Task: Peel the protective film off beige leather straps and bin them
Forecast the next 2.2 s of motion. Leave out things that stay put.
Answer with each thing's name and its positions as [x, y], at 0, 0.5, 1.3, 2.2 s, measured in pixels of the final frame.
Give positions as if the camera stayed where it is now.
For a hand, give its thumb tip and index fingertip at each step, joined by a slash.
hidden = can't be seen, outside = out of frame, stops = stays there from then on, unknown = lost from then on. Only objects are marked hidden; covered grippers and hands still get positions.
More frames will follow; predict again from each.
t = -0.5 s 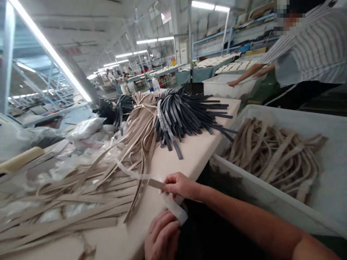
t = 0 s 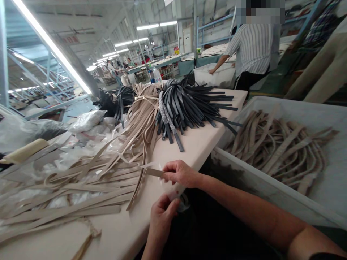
beige leather strap: [157, 173] [158, 156] [202, 177] [208, 195]
translucent protective film strip: [173, 194] [180, 204] [177, 185] [189, 180]
left hand: [179, 199]/[179, 197] [184, 205]/[185, 200] [181, 185]/[181, 189] [201, 188]/[202, 191]
right hand: [159, 178]/[161, 179] [161, 160]/[161, 162] [203, 179]/[204, 184] [216, 204]/[210, 200]

